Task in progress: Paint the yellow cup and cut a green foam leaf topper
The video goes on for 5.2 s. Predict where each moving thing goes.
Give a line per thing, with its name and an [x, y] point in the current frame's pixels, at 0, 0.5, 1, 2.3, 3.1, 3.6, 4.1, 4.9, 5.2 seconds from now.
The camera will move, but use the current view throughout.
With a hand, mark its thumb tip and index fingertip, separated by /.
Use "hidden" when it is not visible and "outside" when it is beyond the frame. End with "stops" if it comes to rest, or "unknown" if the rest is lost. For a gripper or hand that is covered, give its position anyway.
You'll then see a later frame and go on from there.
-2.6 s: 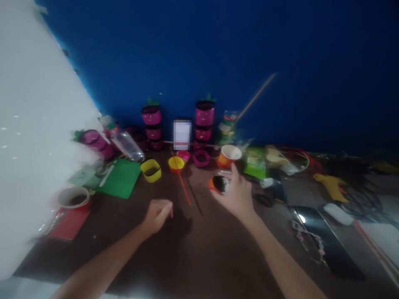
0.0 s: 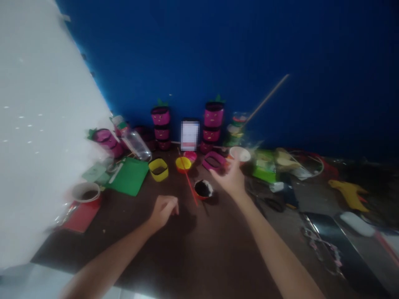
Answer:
small red cup of black paint: [203, 189] [203, 189] [203, 189] [203, 189] [203, 189] [203, 189] [203, 189] [204, 185] [201, 177]
green foam sheet: [129, 176] [129, 176] [129, 176] [129, 176] [128, 172] [125, 179] [200, 246] [208, 245] [208, 245]
white marker with green band: [116, 172] [116, 172] [116, 172] hidden [119, 171] [125, 201] [203, 291] [187, 194] [189, 194]
red paintbrush: [190, 183] [190, 183] [190, 183] [190, 183] [190, 183] [190, 183] [190, 183] [186, 165] [185, 166]
left hand: [176, 197]/[176, 216] [177, 198]/[176, 216] [162, 192]/[157, 203] [123, 170]/[121, 164] [126, 175]/[116, 166] [124, 199]/[120, 203] [189, 282]/[193, 288] [203, 195]/[200, 187] [203, 194]/[200, 186]
right hand: [212, 169]/[234, 150] [207, 164]/[225, 149] [226, 173]/[236, 160] [242, 210]/[237, 206] [242, 212]/[235, 206] [247, 211]/[239, 206] [236, 206]/[236, 200] [204, 192]/[217, 169] [200, 185]/[212, 169]

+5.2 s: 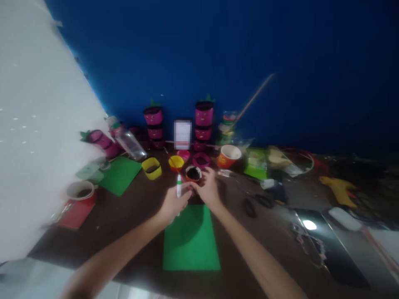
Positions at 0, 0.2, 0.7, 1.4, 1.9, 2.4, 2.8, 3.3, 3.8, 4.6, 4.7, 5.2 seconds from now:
green foam sheet: [190, 238] [190, 238] [190, 238] [190, 238] [216, 219] [216, 202] stops
white marker with green band: [179, 190] [182, 189] [182, 187] [206, 226] [249, 215] [242, 203] [242, 211] [235, 215] [235, 215] [232, 214] stops
red paintbrush: [175, 164] [176, 166] [180, 171] stops
left hand: [193, 191]/[192, 183] [195, 190]/[194, 183] [194, 188]/[194, 180] [210, 251]/[218, 237] [222, 253]/[220, 222] [218, 257]/[216, 221] unknown
right hand: [192, 182]/[204, 167] [195, 183]/[204, 168] [209, 186]/[216, 176] [212, 229]/[203, 226] [235, 199]/[234, 197] [222, 189]/[222, 193] [219, 200]/[227, 214] [214, 208]/[226, 219] [215, 209]/[227, 220] [212, 206]/[222, 219] [211, 205]/[220, 218] [211, 203]/[219, 216]

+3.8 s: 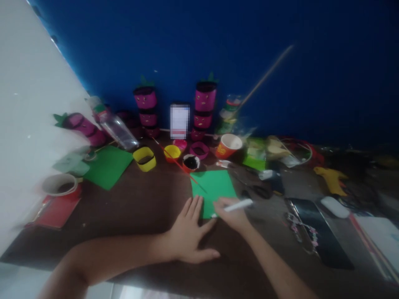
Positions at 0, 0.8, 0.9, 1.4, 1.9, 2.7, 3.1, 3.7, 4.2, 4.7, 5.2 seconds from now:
white marker with green band: [234, 207] [231, 206] [230, 205] [230, 207] [236, 206] [234, 203] [237, 204] [242, 206] [244, 207] stops
right hand: [214, 201]/[226, 213] [211, 198]/[220, 211] [210, 197]/[219, 210] [209, 195]/[217, 208] [217, 196]/[225, 209] [216, 190]/[221, 202] [220, 191]/[227, 204] [224, 195]/[233, 208] [227, 193]/[233, 207] [230, 193]/[237, 207] [231, 194]/[238, 207]

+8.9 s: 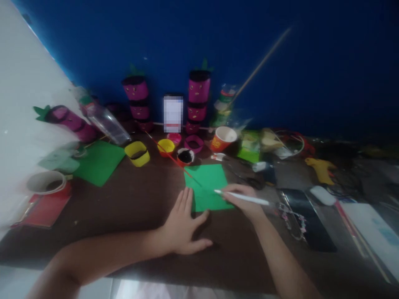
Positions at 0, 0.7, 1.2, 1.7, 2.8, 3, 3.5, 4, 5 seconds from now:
green foam sheet: [208, 187] [208, 187] [208, 187] [208, 187] [208, 187] [208, 187] [208, 187] [208, 187] [202, 210]
white marker with green band: [243, 197] [246, 195] [241, 198] [240, 198] [224, 199] [224, 200] [225, 200] [249, 199] [258, 183]
left hand: [210, 245]/[212, 210] [210, 244]/[212, 210] [210, 245]/[211, 210] [210, 244]/[211, 211] [210, 246]/[212, 212] [211, 245]/[213, 212] [210, 245]/[213, 212] [209, 246]/[215, 213] [183, 205]/[181, 204]
right hand: [221, 191]/[224, 193] [223, 189]/[231, 200] [222, 190]/[232, 202] [220, 194]/[233, 205] [204, 192]/[209, 201] [205, 192]/[212, 203] [207, 194]/[216, 205] [227, 185]/[229, 199] [256, 174]/[250, 166]

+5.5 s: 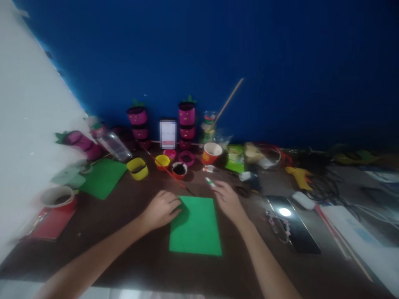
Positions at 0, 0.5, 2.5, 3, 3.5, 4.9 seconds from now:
green foam sheet: [195, 225] [193, 225] [180, 184] [180, 184] [179, 183] [181, 178]
black-handled scissors: [238, 189] [234, 191] [213, 207] [212, 207] [212, 207] [207, 202]
left hand: [180, 210]/[181, 204] [179, 208]/[182, 202] [174, 178]/[171, 167] [174, 179]/[172, 170] [174, 179]/[172, 170] [172, 178]/[169, 167]
right hand: [218, 191]/[211, 188] [236, 195]/[238, 191] [217, 211]/[203, 210] [218, 212]/[202, 216] [217, 211]/[200, 215] [209, 209]/[203, 216]

